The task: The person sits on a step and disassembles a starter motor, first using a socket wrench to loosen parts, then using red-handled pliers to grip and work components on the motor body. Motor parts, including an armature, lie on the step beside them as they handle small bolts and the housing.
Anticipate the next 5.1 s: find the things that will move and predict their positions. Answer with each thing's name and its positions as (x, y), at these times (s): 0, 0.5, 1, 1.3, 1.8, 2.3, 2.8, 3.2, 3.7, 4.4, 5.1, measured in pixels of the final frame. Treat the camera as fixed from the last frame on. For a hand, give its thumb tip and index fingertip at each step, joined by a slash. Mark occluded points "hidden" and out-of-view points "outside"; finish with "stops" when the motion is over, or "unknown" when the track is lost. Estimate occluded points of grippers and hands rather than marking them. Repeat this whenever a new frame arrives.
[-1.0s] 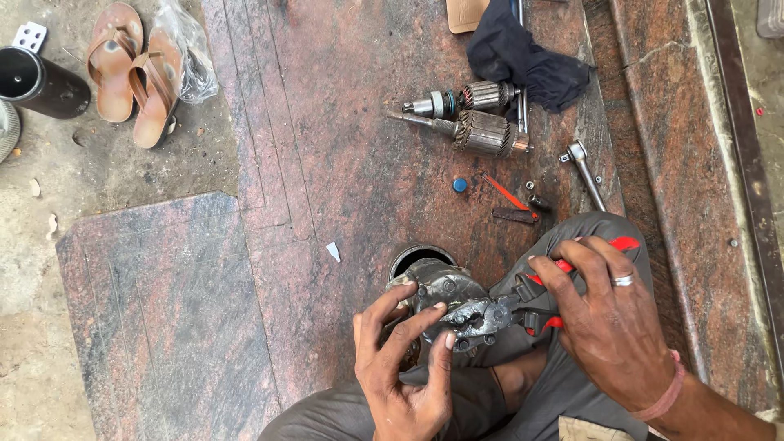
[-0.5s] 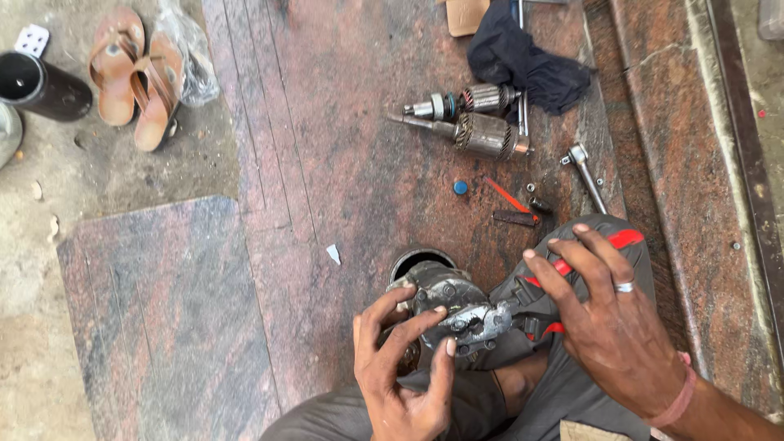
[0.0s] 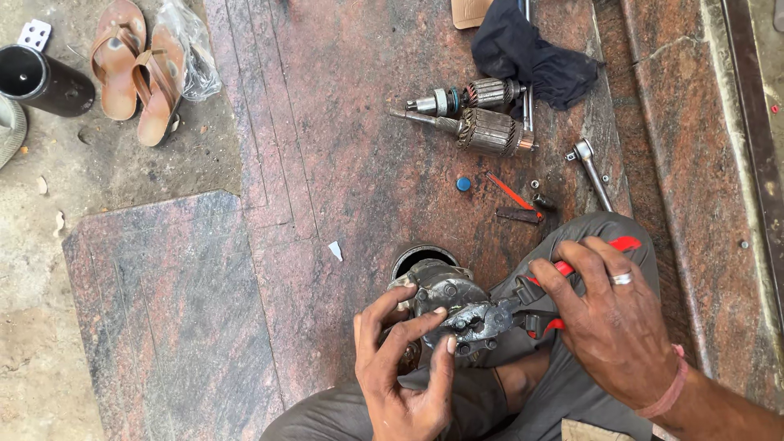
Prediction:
red-handled pliers: (534, 304) (531, 292) (532, 294) (529, 295) (568, 314) (534, 325) (531, 347) (587, 284) (532, 260) (529, 263) (551, 297)
starter motor: (441, 307) (440, 307) (441, 306) (440, 305) (441, 304) (426, 286) (432, 280) (432, 280) (442, 286) (443, 294) (451, 303)
left hand: (451, 344)/(439, 318) (454, 348)/(438, 317) (453, 345)/(438, 319) (456, 349)/(437, 316) (457, 336)/(415, 280) (432, 300)/(396, 261) outside outside (452, 315)/(415, 269) (460, 327)/(438, 299) (483, 360)/(449, 327)
right hand: (568, 313)/(539, 262) (581, 294)/(528, 246) (572, 293)/(529, 248) (576, 311)/(527, 249) (576, 373)/(556, 291) (569, 351)/(527, 314) (588, 369)/(531, 344) (581, 326)/(573, 302) (552, 277)/(500, 228) (555, 270)/(493, 239) (577, 296)/(536, 241)

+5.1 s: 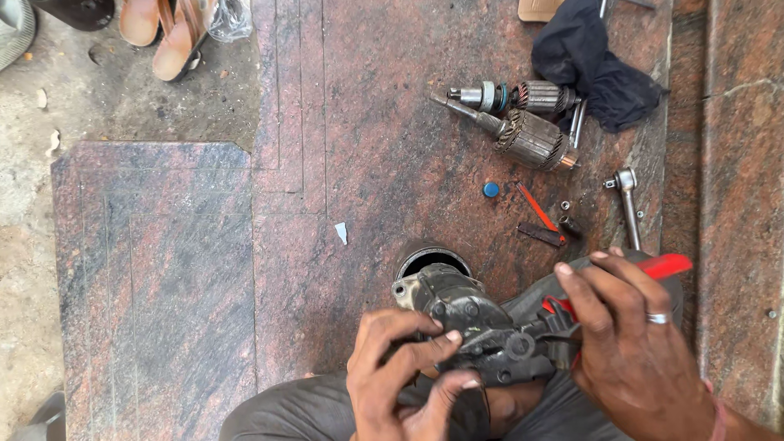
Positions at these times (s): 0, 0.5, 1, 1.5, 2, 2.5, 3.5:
red-handled pliers: (561, 328) (573, 347) (567, 356) (551, 341) (529, 286) (527, 279) (544, 305)
starter motor: (456, 314) (454, 316) (451, 318) (452, 317) (444, 300) (446, 301) (449, 305)
left hand: (480, 383)/(451, 341) (491, 404)/(457, 352) (487, 403)/(452, 352) (476, 385)/(446, 342) (459, 324)/(438, 296) (468, 347)/(445, 306) (473, 354)/(449, 324)
right hand: (587, 332)/(561, 268) (609, 328)/(560, 285) (597, 353)/(562, 294) (576, 330)/(558, 286) (551, 289)/(540, 253) (557, 285)/(529, 244) (571, 302)/(552, 258)

